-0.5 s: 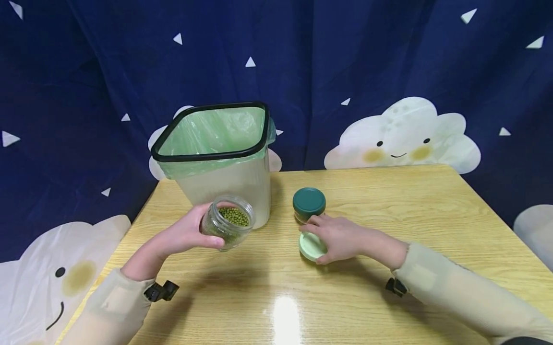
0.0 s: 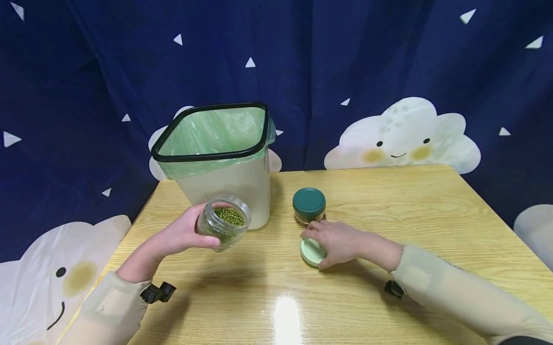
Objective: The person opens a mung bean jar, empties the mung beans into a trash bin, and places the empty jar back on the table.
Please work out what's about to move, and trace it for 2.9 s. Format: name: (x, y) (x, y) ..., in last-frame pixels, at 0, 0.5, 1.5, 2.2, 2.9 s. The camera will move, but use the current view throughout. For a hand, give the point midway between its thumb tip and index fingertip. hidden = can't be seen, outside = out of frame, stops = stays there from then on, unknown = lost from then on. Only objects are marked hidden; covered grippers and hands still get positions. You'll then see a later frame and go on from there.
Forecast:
clear jar of mung beans: (224, 223) (223, 223) (213, 216) (189, 193) (158, 168)
left hand: (233, 225) (232, 225) (223, 219) (200, 197) (171, 168)
right hand: (312, 252) (314, 256) (293, 207) (277, 144) (243, 153)

